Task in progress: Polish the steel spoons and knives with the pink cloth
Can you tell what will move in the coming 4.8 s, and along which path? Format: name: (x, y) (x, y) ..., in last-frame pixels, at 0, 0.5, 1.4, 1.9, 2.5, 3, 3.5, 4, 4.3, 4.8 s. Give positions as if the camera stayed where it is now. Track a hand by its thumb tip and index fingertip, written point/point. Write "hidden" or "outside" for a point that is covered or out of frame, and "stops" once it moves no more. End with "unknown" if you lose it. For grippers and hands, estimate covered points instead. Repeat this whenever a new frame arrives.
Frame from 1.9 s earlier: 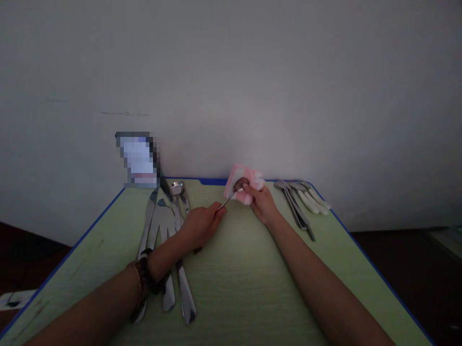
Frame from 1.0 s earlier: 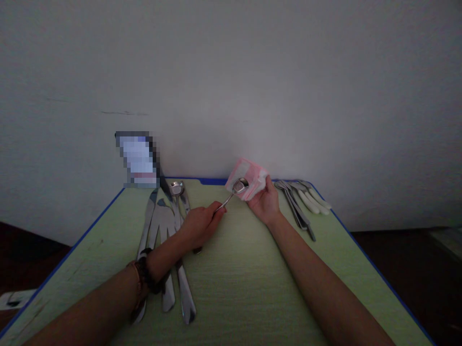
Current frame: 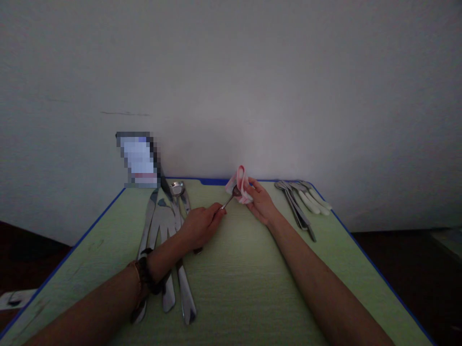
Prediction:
right hand: (244, 183)/(243, 178) (236, 190)/(237, 179) (236, 188)/(235, 182) (236, 188)/(235, 182) (236, 188)/(235, 183) (235, 187)/(235, 183) (236, 188)/(235, 182) (236, 187)/(234, 183) (235, 189)/(235, 183) (234, 187)/(234, 192)

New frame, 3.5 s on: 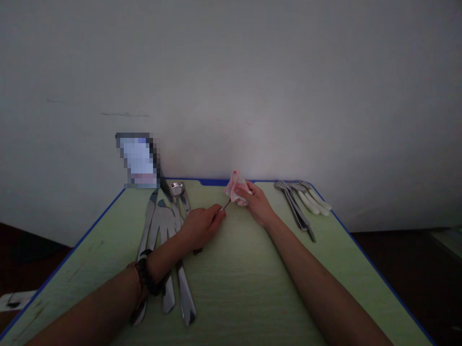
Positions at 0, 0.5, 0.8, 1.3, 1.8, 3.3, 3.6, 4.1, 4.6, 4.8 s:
left hand: (223, 212)/(220, 216) (223, 212)/(220, 217) (223, 212)/(220, 216) (222, 212)/(221, 217) (225, 212)/(220, 221) (226, 219)/(217, 228) (224, 215)/(221, 218) (223, 216)/(226, 203) stops
right hand: (235, 189)/(234, 183) (236, 188)/(234, 184) (235, 190)/(234, 184) (234, 188)/(234, 193) (249, 177)/(240, 185) (240, 182)/(238, 192) (254, 173)/(244, 176) (238, 188)/(239, 186) (244, 182)/(244, 183) (244, 182)/(243, 183)

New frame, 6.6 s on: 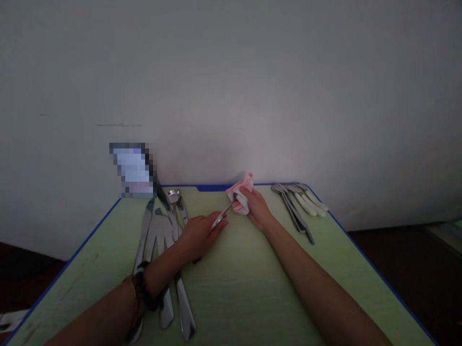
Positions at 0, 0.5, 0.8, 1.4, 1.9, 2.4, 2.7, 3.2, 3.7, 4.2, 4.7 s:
left hand: (223, 222)/(225, 218) (223, 224)/(221, 224) stops

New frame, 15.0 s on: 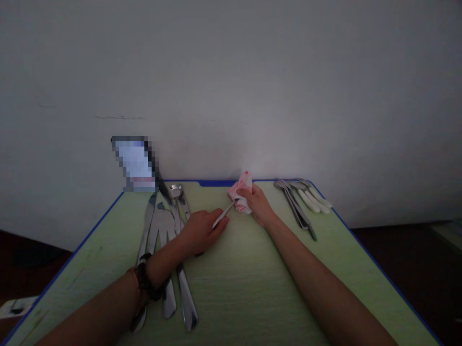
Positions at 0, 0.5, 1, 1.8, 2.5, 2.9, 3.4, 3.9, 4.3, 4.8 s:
steel spoon: (228, 209) (228, 209) (228, 208) (228, 209) (232, 210) (231, 208) (231, 210) (230, 208) (232, 209) (233, 196)
left hand: (226, 218)/(220, 224) (226, 218)/(220, 224) (225, 218)/(220, 224) (225, 217)/(218, 228) (229, 222)/(221, 234) (229, 224)/(223, 233) (227, 222)/(217, 237) (229, 222)/(221, 234) (230, 222)/(222, 233) (227, 215)/(222, 226)
right hand: (237, 190)/(237, 188) (237, 190)/(237, 188) (236, 189)/(237, 189) (237, 195)/(235, 189) (243, 178)/(235, 188) (233, 181)/(227, 189) (238, 181)/(233, 184) (235, 181)/(231, 187) (244, 176)/(236, 183) (236, 181)/(229, 190)

